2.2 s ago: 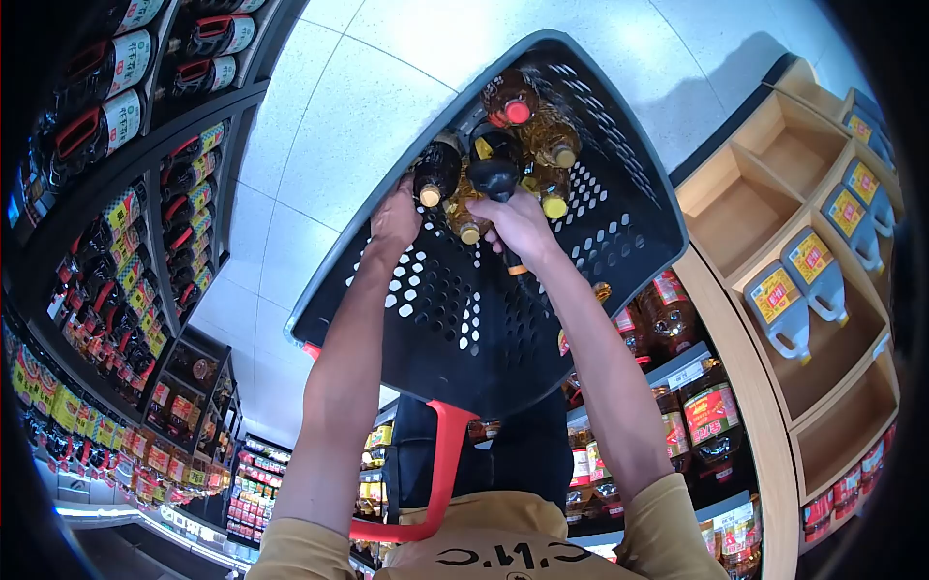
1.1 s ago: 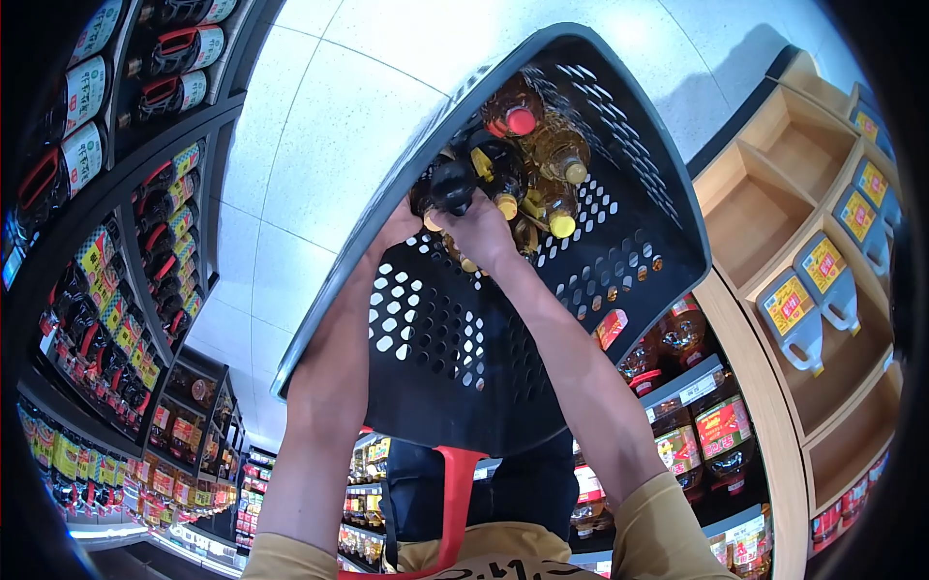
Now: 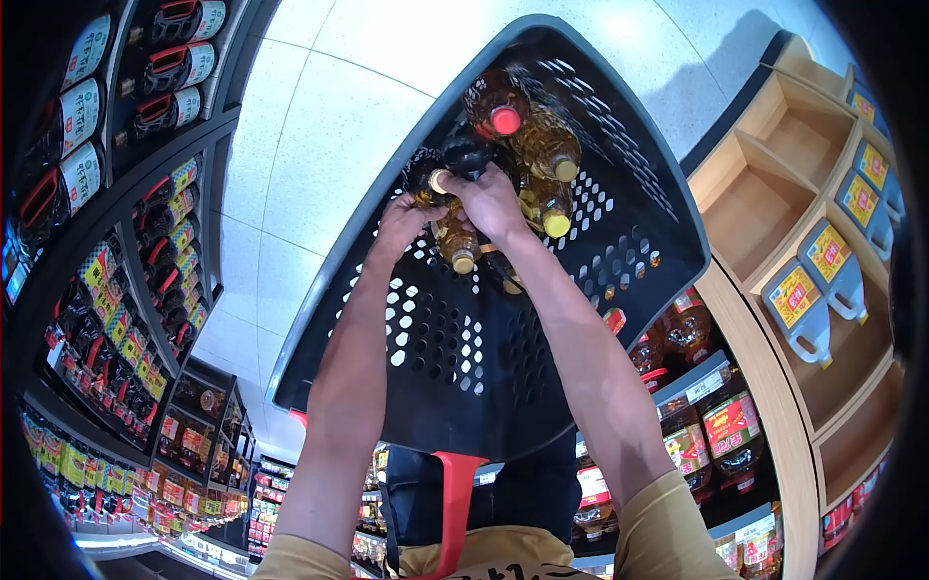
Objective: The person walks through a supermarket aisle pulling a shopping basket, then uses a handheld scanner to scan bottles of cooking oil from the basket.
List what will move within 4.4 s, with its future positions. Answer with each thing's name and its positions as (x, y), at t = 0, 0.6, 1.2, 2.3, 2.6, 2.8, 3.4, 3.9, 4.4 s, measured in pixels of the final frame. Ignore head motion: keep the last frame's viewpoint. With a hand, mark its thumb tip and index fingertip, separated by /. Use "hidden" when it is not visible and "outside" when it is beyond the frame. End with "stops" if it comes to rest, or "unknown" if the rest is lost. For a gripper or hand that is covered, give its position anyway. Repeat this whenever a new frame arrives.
dark oil bottle with beige label and cap: (428, 175) (440, 224) outside outside outside outside outside outside outside
black handheld barcode scanner: (470, 165) (533, 214) outside outside outside outside outside outside outside
left hand: (447, 212)/(437, 205) (466, 268)/(454, 258) outside outside outside outside unknown
right hand: (444, 181)/(455, 175) (502, 225)/(505, 223) outside outside outside outside outside outside outside

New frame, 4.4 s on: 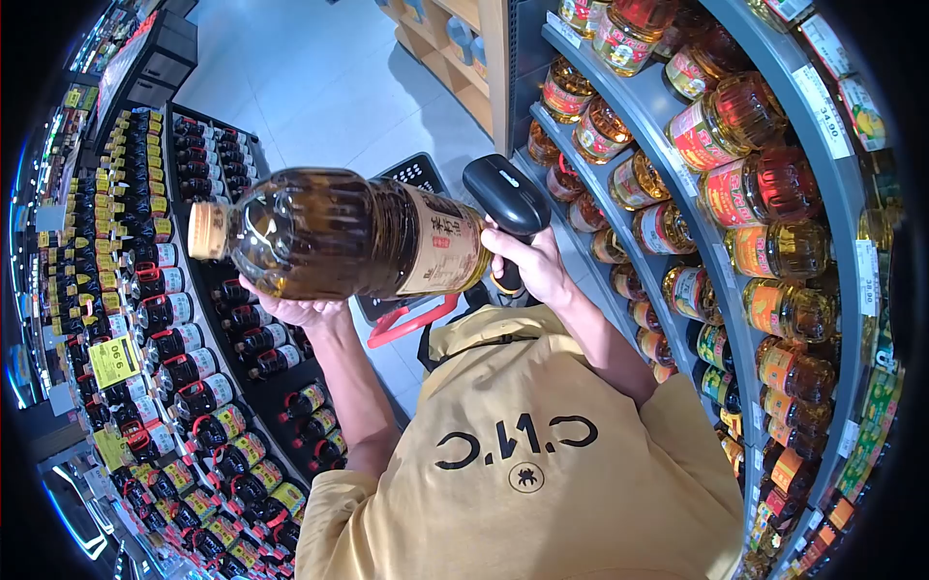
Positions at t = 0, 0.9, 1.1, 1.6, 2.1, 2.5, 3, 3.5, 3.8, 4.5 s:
dark oil bottle with beige label and cap: (348, 235) (359, 316) (364, 323) (383, 334) (394, 306) (422, 294) (486, 258) (485, 259) (486, 258) (473, 251)
black handheld barcode scanner: (507, 203) (514, 238) (518, 242) (525, 241) (508, 224) (512, 215) (507, 191) (519, 189) (520, 186) (521, 177)
left hand: (239, 284)/(265, 228) (273, 320)/(289, 299) (277, 335)/(293, 313) (292, 348)/(309, 328) (301, 343)/(321, 325) (379, 375)/(389, 344) (509, 345)/(462, 333) (515, 361)/(467, 344) (515, 366)/(469, 349) (490, 360)/(448, 337)
right hand: (485, 237)/(487, 228) (483, 277)/(488, 243) (485, 285)/(489, 251) (495, 282)/(494, 259) (491, 258)/(490, 243) (498, 244)/(499, 232) (544, 242)/(546, 232) (581, 258)/(583, 250) (584, 261)/(586, 253) (549, 240)/(551, 233)

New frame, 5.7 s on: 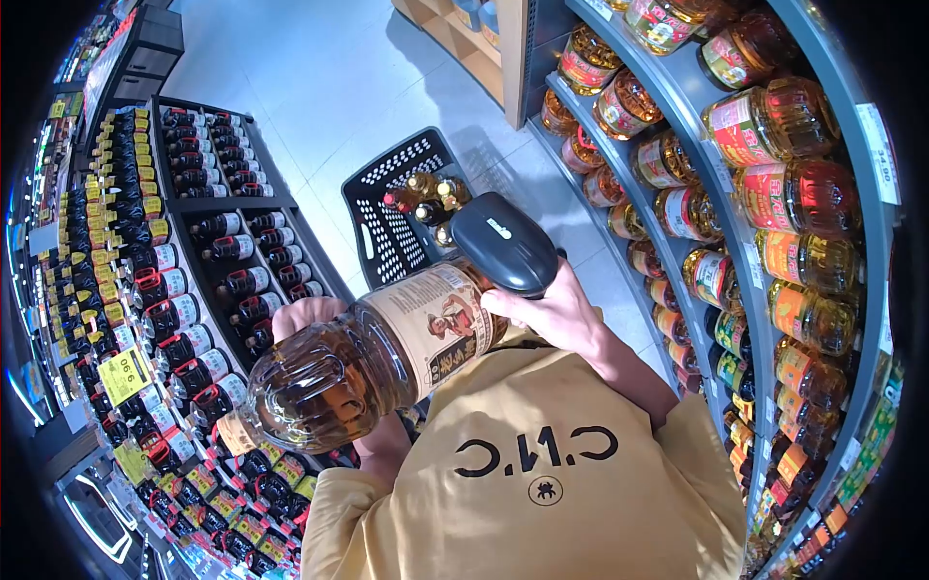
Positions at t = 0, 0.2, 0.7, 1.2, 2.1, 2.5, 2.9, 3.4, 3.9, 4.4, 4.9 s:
dark oil bottle with beige label and cap: (370, 357) (376, 356) (367, 367) (359, 368) (352, 372) (350, 372) (349, 368) (347, 368) (349, 358) (396, 321) (486, 345)
black handheld barcode scanner: (504, 246) (509, 251) (504, 265) (491, 267) (484, 273) (481, 273) (482, 272) (481, 271) (483, 262) (527, 259) (597, 288)
left hand: (283, 357)/(293, 363) (285, 350)/(302, 365) (266, 376)/(297, 375) (270, 380)/(286, 369) (266, 384)/(283, 382) (265, 384)/(282, 378) (251, 383)/(280, 373) (262, 380)/(281, 375) (254, 361)/(285, 356) (320, 286)/(328, 295) (410, 317)/(417, 314)
right hand: (487, 302)/(484, 270) (491, 304)/(492, 271) (475, 317)/(483, 283) (460, 320)/(467, 291) (452, 322)/(460, 294) (450, 323)/(459, 295) (451, 322)/(461, 294) (450, 321)/(458, 294) (456, 314)/(469, 295) (501, 294)/(507, 284) (579, 317)/(575, 307)

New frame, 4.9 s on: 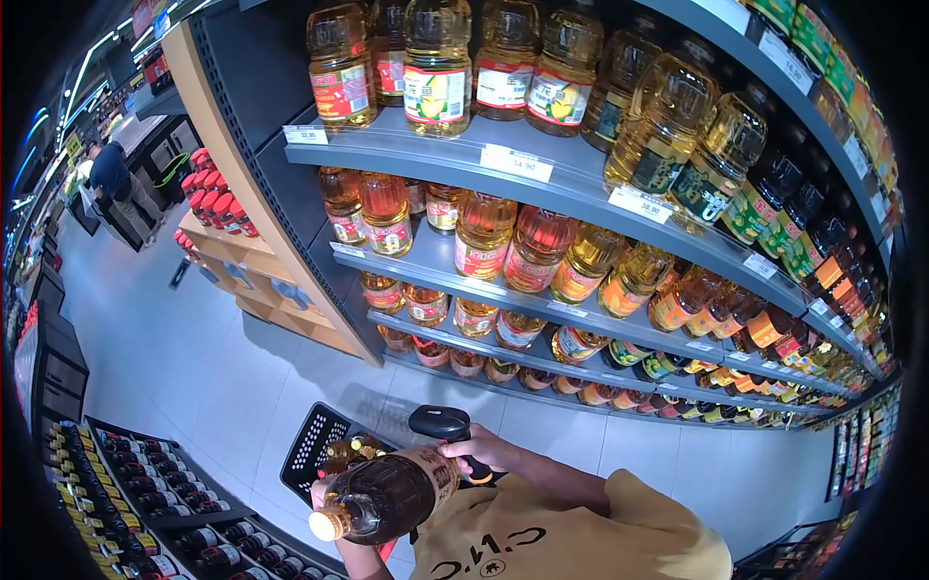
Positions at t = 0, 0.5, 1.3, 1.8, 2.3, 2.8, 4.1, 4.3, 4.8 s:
dark oil bottle with beige label and cap: (390, 494) (464, 470) (410, 443) (358, 469) (344, 474) (340, 479) (337, 473) (335, 483) (354, 493)
black handheld barcode scanner: (443, 428) (503, 410) (450, 408) (389, 431) (358, 439) (338, 439) (311, 448) (311, 462) (323, 480)
left hand: (336, 498)/(343, 499) (426, 499)/(428, 503) (405, 447)/(419, 460) (355, 470)/(370, 477) (337, 476)/(352, 483) (327, 480)/(342, 485) (353, 474)/(350, 472) (350, 483)/(347, 483) (371, 500)/(363, 494)
right hand: (444, 450)/(442, 447) (497, 435)/(497, 433) (443, 436)/(446, 432) (384, 456)/(391, 453) (358, 467)/(366, 461) (343, 463)/(340, 446) (315, 457)/(319, 454) (315, 470)/(319, 467) (329, 487)/(331, 481)

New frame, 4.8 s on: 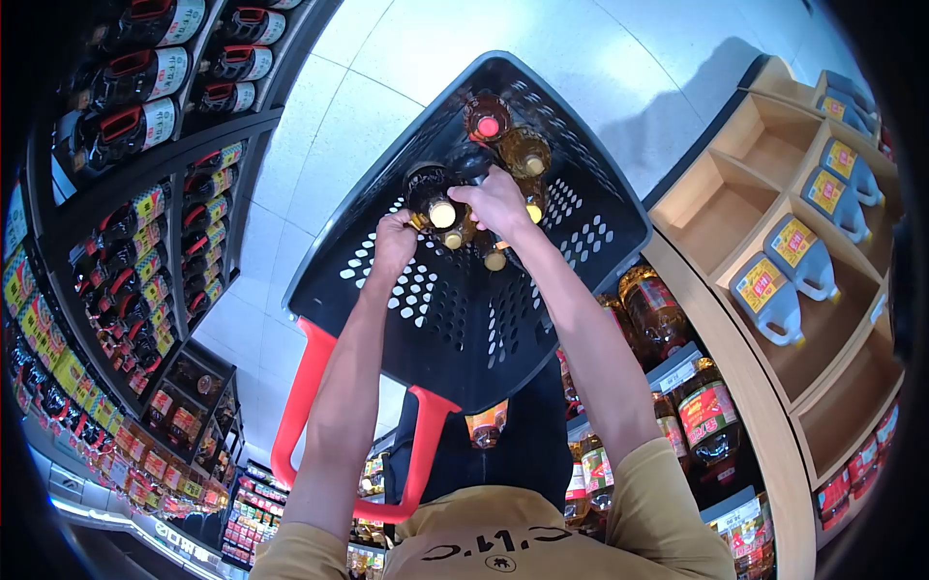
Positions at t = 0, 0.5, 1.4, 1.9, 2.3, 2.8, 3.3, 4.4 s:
dark oil bottle with beige label and cap: (431, 196) (428, 182) (423, 187) (416, 176) stops
black handheld barcode scanner: (475, 171) (453, 153) (469, 162) (520, 245) (597, 427) (513, 517) (483, 519) (388, 490)
black shopping basket with red handle: (467, 246) (467, 246) (467, 246) (467, 246) (467, 246) (458, 340) (464, 345) (463, 374)
left hand: (411, 234)/(427, 221) (413, 207)/(425, 199) (416, 206)/(408, 201) (428, 250)/(399, 230) (528, 376)/(528, 348) (437, 517)/(444, 499) (422, 495)/(426, 481) (418, 496)/(429, 478)
right hand: (454, 192)/(470, 186) (440, 173)/(457, 172) (454, 181)/(469, 179) (497, 271)/(511, 271) (567, 441)/(577, 433) (488, 519)/(497, 517) (458, 522)/(465, 515) (375, 488)/(374, 484)

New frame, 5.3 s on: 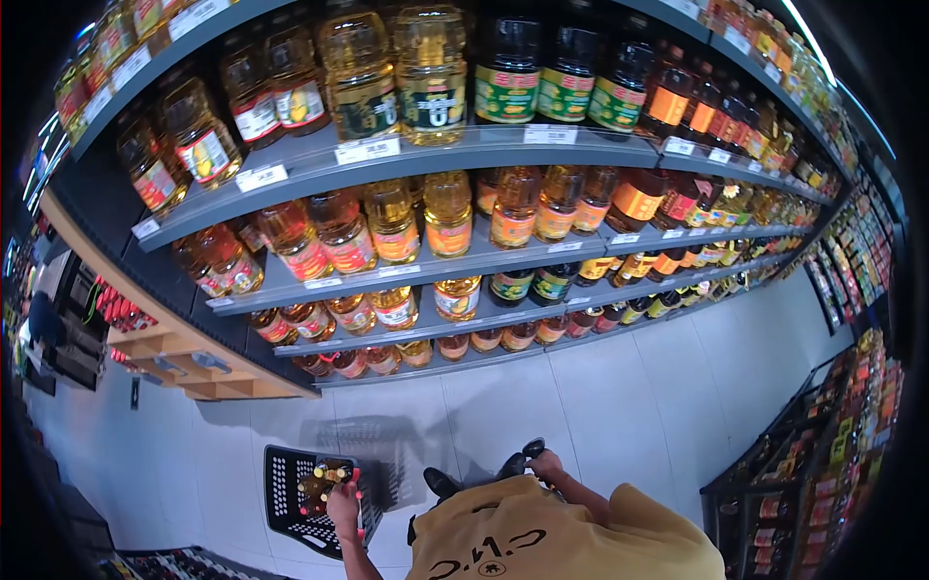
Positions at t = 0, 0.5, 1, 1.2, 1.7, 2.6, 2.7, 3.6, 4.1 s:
black handheld barcode scanner: (534, 449) (539, 455) (548, 464) (550, 466) (548, 459) (551, 462) (559, 465) (592, 456) (577, 434)
black shopping basket with red handle: (319, 497) (323, 499) (326, 500) (328, 499) (339, 506) stops
left hand: (352, 484)/(347, 489) (335, 504)/(349, 525) (353, 515)/(342, 506) (360, 509)/(361, 515) (379, 506)/(393, 531) (388, 507)/(403, 530) (388, 507)/(404, 529) (391, 507)/(399, 522) (391, 506)/(407, 527)
right hand: (527, 464)/(534, 465) (531, 470)/(536, 472) (535, 477)/(542, 480) (540, 480)/(545, 482) (540, 482)/(546, 478) (539, 476)/(545, 477) (549, 482)/(552, 479) (583, 463)/(582, 463) (569, 451)/(569, 448)

